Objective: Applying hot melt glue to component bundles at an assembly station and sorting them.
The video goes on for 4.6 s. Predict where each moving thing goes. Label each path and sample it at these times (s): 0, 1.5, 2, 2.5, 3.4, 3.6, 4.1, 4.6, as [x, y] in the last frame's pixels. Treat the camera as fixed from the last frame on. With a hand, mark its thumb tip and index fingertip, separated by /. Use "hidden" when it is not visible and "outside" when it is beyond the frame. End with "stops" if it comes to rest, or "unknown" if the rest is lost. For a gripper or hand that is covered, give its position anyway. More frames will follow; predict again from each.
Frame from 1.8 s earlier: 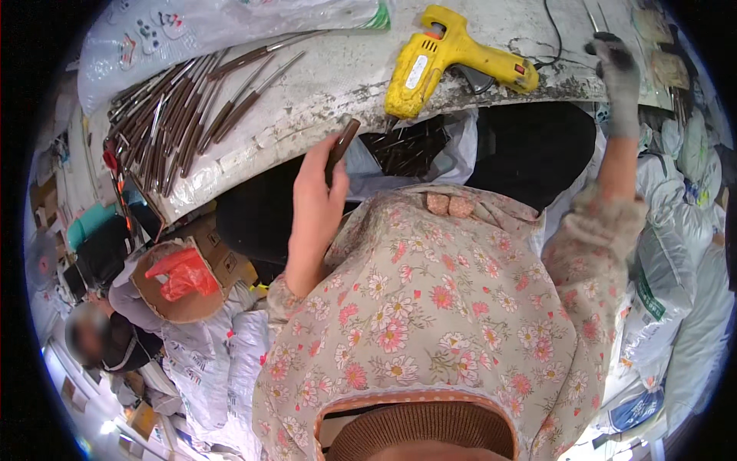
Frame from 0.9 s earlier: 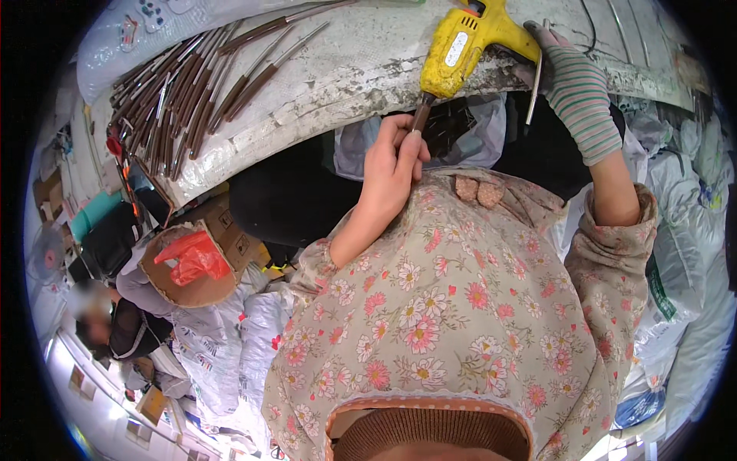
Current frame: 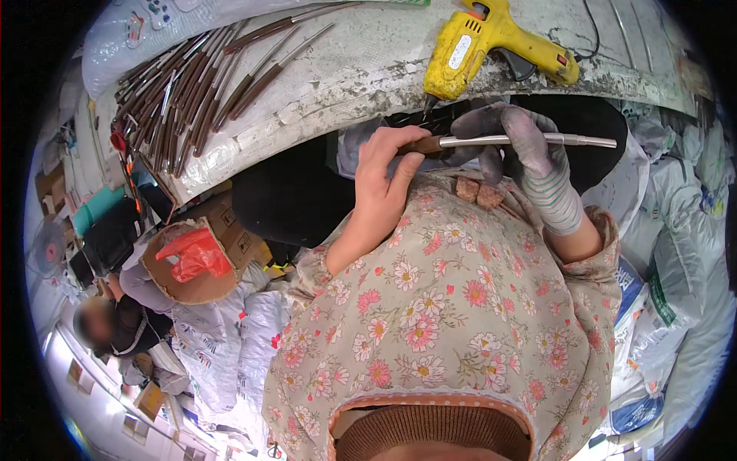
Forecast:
brown tube handle: hidden outside [398, 86] [422, 119] [428, 139] [426, 140] [457, 146] hidden
silver telescopic rod: [622, 33] [604, 19] [577, 41] [537, 76] [534, 146] [532, 143] [505, 148] hidden
left hand: [420, 154]/[419, 136] outside [396, 98]/[398, 76] [420, 132]/[420, 123] [427, 148]/[428, 129] [424, 149]/[425, 130] [449, 157]/[452, 136] outside
right hand: [515, 108]/[464, 126] [615, 44]/[623, 45] [572, 46]/[568, 30] [521, 72]/[530, 27] [539, 115]/[478, 126] [519, 114]/[474, 126] [474, 150]/[469, 141] [604, 53]/[604, 57]

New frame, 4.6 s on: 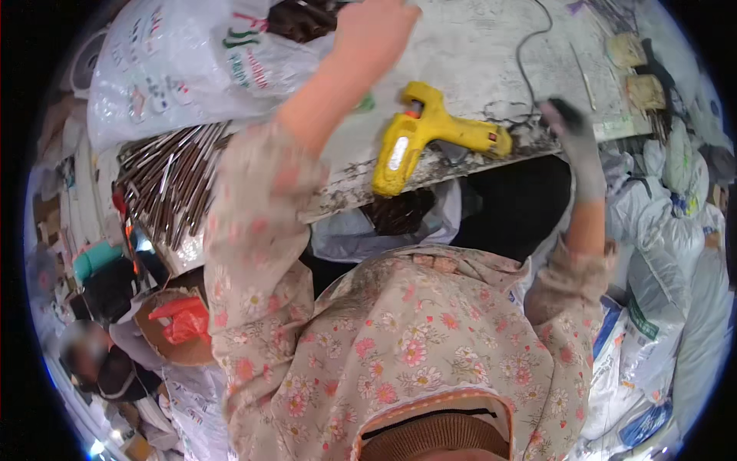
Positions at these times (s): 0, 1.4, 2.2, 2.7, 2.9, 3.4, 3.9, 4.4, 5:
brown tube handle: hidden [380, 205] [379, 227] [383, 233] [411, 250] hidden hidden hidden hidden
silver telescopic rod: hidden [478, 150] [456, 219] [458, 219] [448, 245] hidden hidden hidden hidden
telescopic rod with brown handle: hidden hidden hidden hidden hidden hidden hidden [388, 230] [328, 281]
left hand: [401, 29]/[404, 22] [380, 220]/[381, 213] [382, 234]/[380, 217] [383, 243]/[382, 226] [402, 258]/[403, 240] [372, 246]/[366, 231] [376, 263]/[365, 268] [370, 251]/[367, 228] [247, 271]/[265, 259]
right hand: [539, 111]/[542, 113] [466, 148]/[468, 105] [456, 194]/[414, 209] [479, 217]/[471, 220] [426, 250]/[428, 238] [398, 208]/[403, 202] [395, 191]/[398, 185] [391, 235]/[398, 226] [360, 291]/[374, 297]

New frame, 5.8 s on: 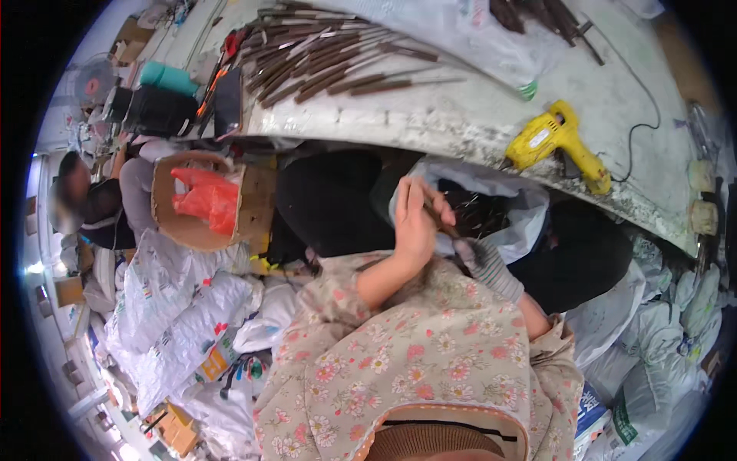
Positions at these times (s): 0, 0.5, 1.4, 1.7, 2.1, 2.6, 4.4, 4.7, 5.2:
yellowish tape-wrapped cup: [702, 217] [702, 217] [686, 148] [507, 78] [465, 82] [449, 96] stops
pair of brown-handled metal rods: [389, 83] [389, 83] [379, 90] [368, 93] [406, 54] [430, 44] [428, 32] stops
bundle of brown-handled metal rods: hidden hidden [332, 71] [332, 71] [332, 71] [332, 71] [525, 22] [489, 57] [492, 62]
brown-handled metal rod: [424, 55] [424, 55] [424, 55] [424, 55] [424, 55] [424, 55] [424, 55] [413, 74] [417, 36]
left hand: [416, 186]/[424, 188] [443, 178]/[447, 153] [354, 103]/[353, 79] [338, 113]/[344, 91] [344, 44]/[377, 28] [306, 98]/[285, 69] [387, 75]/[390, 56] [389, 81]/[394, 66] [366, 8]/outside
right hand: [455, 245]/[452, 245] [520, 230]/[522, 223] [690, 182]/[698, 177] [542, 126]/[552, 96] [495, 114]/[494, 77] [435, 69]/[407, 32] [490, 17]/outside [471, 43]/outside [462, 89]/[492, 48]

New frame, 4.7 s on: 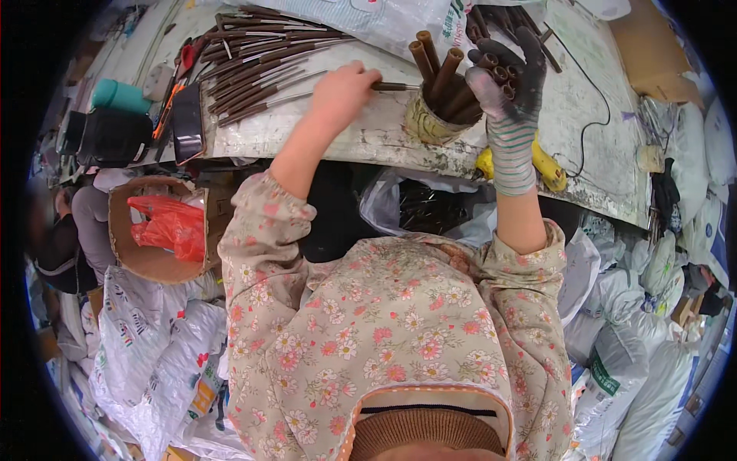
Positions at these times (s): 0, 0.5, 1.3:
brown-handled metal rod: [389, 86] [424, 65] [401, 65]
left hand: [367, 93]/[373, 79] [395, 39]/[396, 23] [249, 108]/[251, 81]
right hand: [471, 76]/[515, 36] [456, 115]/[478, 72] [438, 127]/[454, 98]

